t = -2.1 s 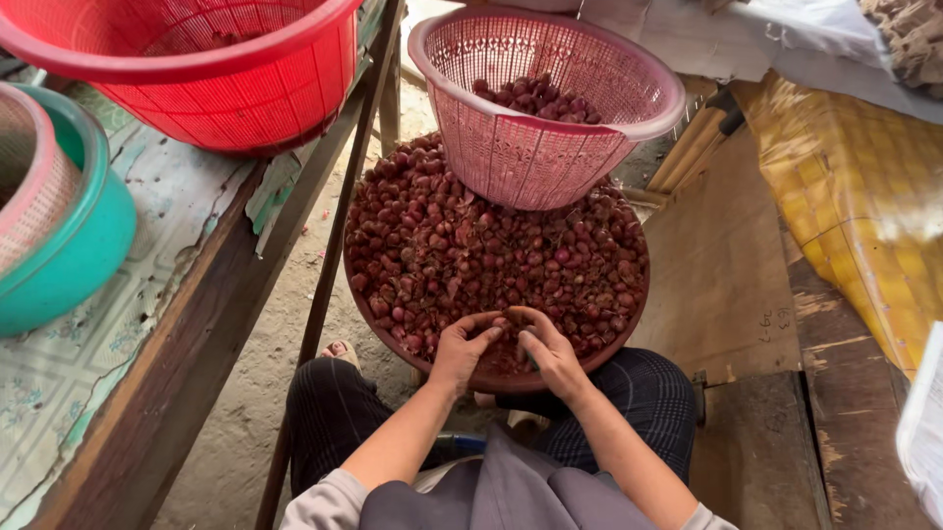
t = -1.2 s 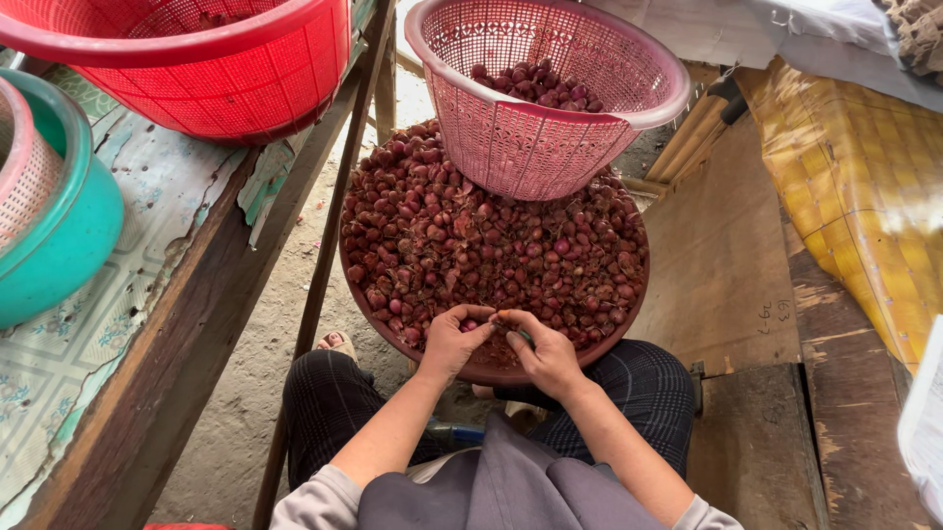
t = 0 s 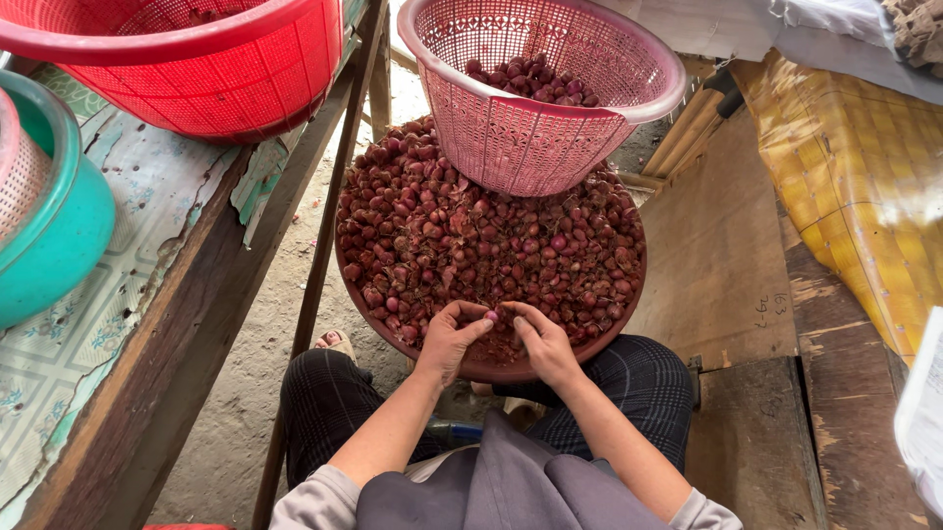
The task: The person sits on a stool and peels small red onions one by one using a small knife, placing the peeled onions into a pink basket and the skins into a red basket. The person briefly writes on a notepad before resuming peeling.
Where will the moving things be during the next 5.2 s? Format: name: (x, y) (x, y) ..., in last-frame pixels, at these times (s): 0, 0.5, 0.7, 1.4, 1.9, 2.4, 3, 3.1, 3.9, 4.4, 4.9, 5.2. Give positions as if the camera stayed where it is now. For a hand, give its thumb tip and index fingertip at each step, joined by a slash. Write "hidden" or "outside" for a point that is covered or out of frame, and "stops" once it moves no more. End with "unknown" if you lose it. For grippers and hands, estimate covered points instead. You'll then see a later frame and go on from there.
small knife with teal handle: (519, 336) (522, 345) (519, 351) (545, 321) (531, 328) (517, 318) (529, 338) (530, 338) (630, 166) (535, 292) (554, 329) (540, 330)
small red onion: (491, 317) (491, 312) (492, 313) (445, 328) hidden hidden hidden hidden hidden hidden hidden hidden
left hand: (487, 323)/(485, 311) (486, 317)/(483, 306) (485, 315)/(486, 307) (457, 306)/(458, 310) (472, 341)/(473, 338) (496, 311)/(494, 310) (502, 308)/(503, 302) (523, 317)/(519, 304) (484, 329)/(485, 329) (513, 307)/(504, 306) (527, 324)/(525, 313) (518, 326)/(517, 317)
right hand: (517, 321)/(506, 305) (516, 322)/(505, 308) (511, 329)/(499, 312) (528, 310)/(530, 296) (512, 326)/(520, 307) (496, 322)/(496, 306) (523, 314)/(511, 308) (534, 305)/(515, 303) (604, 170)/(604, 146) (518, 298)/(529, 279) (549, 332)/(542, 307) (537, 335)/(531, 312)

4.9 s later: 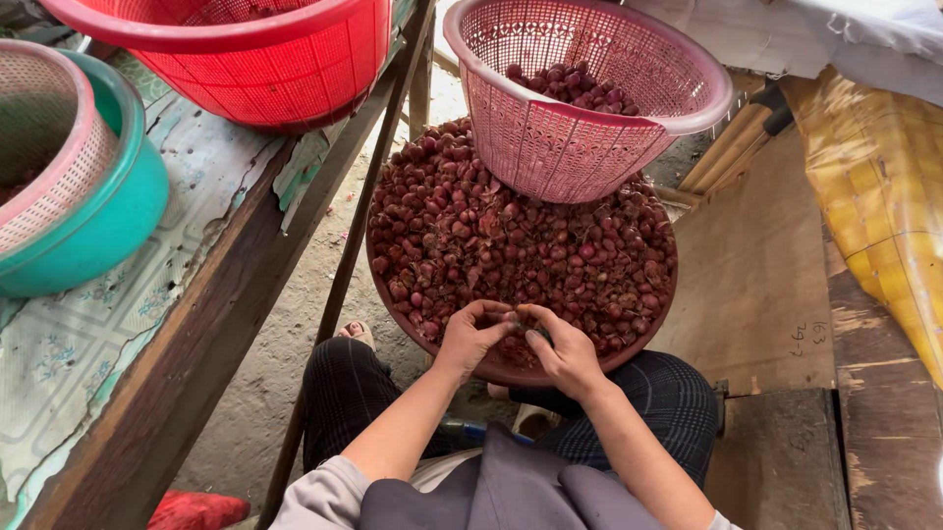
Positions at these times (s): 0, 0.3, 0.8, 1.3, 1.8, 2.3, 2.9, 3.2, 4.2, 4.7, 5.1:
small knife with teal handle: (536, 330) (522, 330) (530, 330) (552, 320) (545, 322) (529, 329) (531, 331) (539, 342) (538, 328) (542, 345) (529, 335)
left hand: (511, 322)/(511, 311) (500, 324)/(502, 314) (512, 334)/(507, 327) (489, 333)/(495, 324) (515, 323)/(512, 313) (506, 319)/(499, 315) (513, 332)/(506, 329) (507, 323)/(506, 313) (502, 318)/(501, 311) (502, 315)/(502, 308) (495, 315)/(498, 304)

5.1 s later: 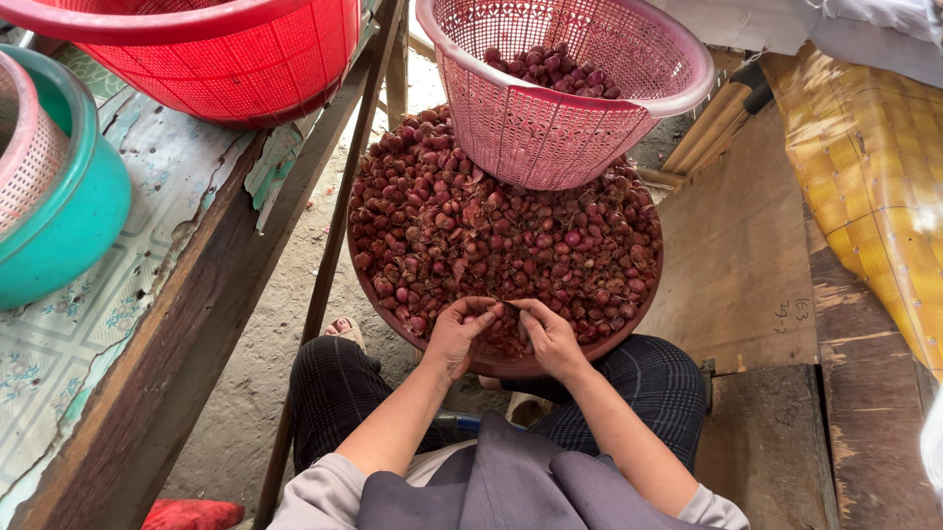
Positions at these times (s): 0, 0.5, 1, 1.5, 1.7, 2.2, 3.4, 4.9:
small knife with teal handle: (523, 328) (523, 326) (522, 329) (537, 321) (529, 349) (631, 165) (529, 320) (555, 311)
left hand: (490, 311)/(492, 300) (490, 310)/(492, 302) (489, 312)/(490, 305) (493, 321)/(495, 316) (510, 333)/(512, 323) (482, 316)/(484, 312) (504, 325)/(503, 323) (498, 325)/(499, 320)
right hand: (522, 314)/(509, 305) (522, 310)/(509, 300) (521, 317)/(510, 306) (519, 326)/(521, 318) (527, 325)/(516, 323) (622, 162)/(645, 126) (512, 322)/(511, 320) (553, 298)/(560, 294)

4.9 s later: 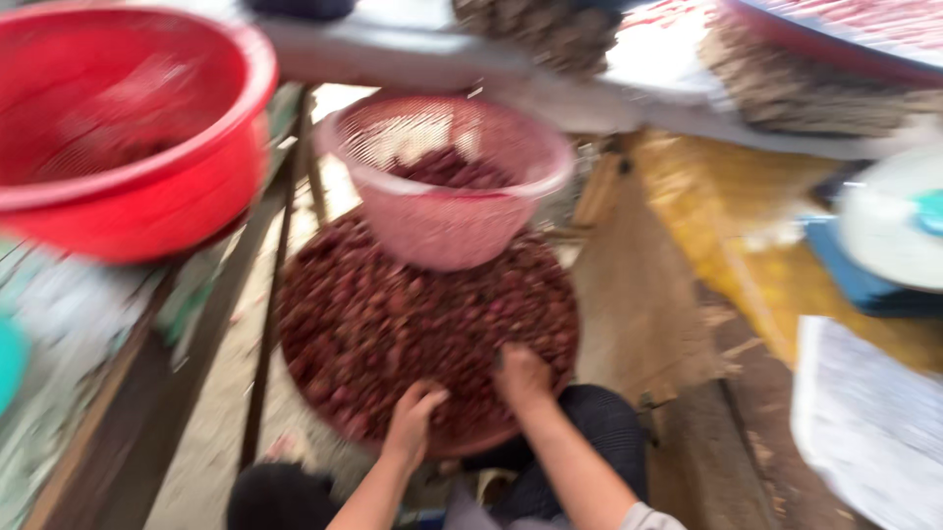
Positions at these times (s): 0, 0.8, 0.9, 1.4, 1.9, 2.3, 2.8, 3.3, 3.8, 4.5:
small knife with teal handle: (501, 361) (490, 370) (490, 373) (485, 374) (463, 378) (477, 381) (492, 392) (472, 376) (471, 383) (462, 369)
small red onion: hidden (467, 370) (465, 373) (463, 376) (452, 379) (452, 380) (461, 378) (448, 366) (449, 367) (442, 360)
left hand: (444, 387)/(445, 382) (461, 374)/(463, 372) (459, 373)/(457, 371) (455, 374)/(455, 373) (447, 375)/(446, 374) (445, 374)/(444, 378) (452, 372)/(450, 370) (446, 370)/(443, 360) (444, 373)/(445, 366) (441, 358)/(436, 359)
right hand: (496, 347)/(503, 342) (472, 379)/(472, 366) (470, 381)/(468, 365) (468, 372)/(467, 366) (462, 381)/(459, 372) (457, 386)/(468, 367) (485, 373)/(475, 360) (466, 376)/(459, 358) (469, 381)/(459, 365) (460, 366)/(448, 357)

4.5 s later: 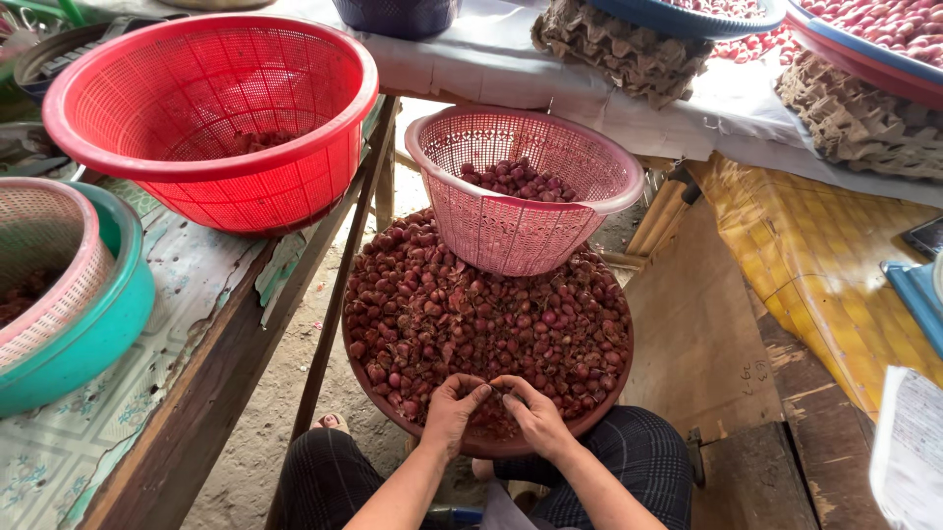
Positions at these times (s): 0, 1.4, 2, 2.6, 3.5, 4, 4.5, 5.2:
small knife with teal handle: (508, 399) (532, 395) (528, 398) (540, 399) (582, 368) (543, 382) (537, 383) (537, 401)
small red onion: (489, 387) (508, 385) (504, 383) (514, 383) hidden hidden hidden hidden
left hand: (488, 385)/(483, 384) (506, 387)/(504, 382) (501, 386)/(498, 378) (518, 386)/(512, 376) (464, 357)/(473, 366) (491, 377)/(495, 376) (505, 383)/(509, 378) (518, 380)/(516, 365)
right hand: (507, 396)/(495, 384) (528, 396)/(517, 382) (528, 395)/(516, 377) (536, 387)/(525, 375) (568, 368)/(573, 359) (524, 395)/(536, 376) (517, 386)/(519, 383) (534, 373)/(520, 373)

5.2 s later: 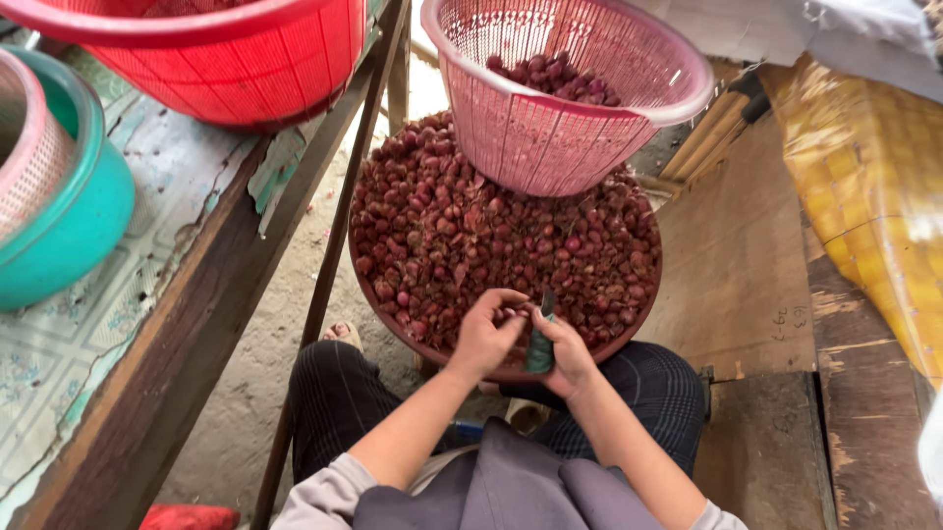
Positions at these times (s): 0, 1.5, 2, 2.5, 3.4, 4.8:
small knife with teal handle: (541, 339) (563, 328) (528, 321) (533, 331) (528, 323) (524, 335)
small red onion: hidden (537, 322) (505, 306) (511, 305) (506, 312) (503, 313)
left hand: (523, 317)/(523, 301) (532, 322)/(525, 309) (500, 307)/(497, 303) (505, 311)/(504, 306) (513, 325)/(506, 318) (498, 310)/(500, 306)
right hand: (541, 311)/(525, 309) (540, 327)/(547, 306) (524, 314)/(518, 292) (530, 322)/(523, 301) (518, 318)/(516, 307) (526, 319)/(514, 308)

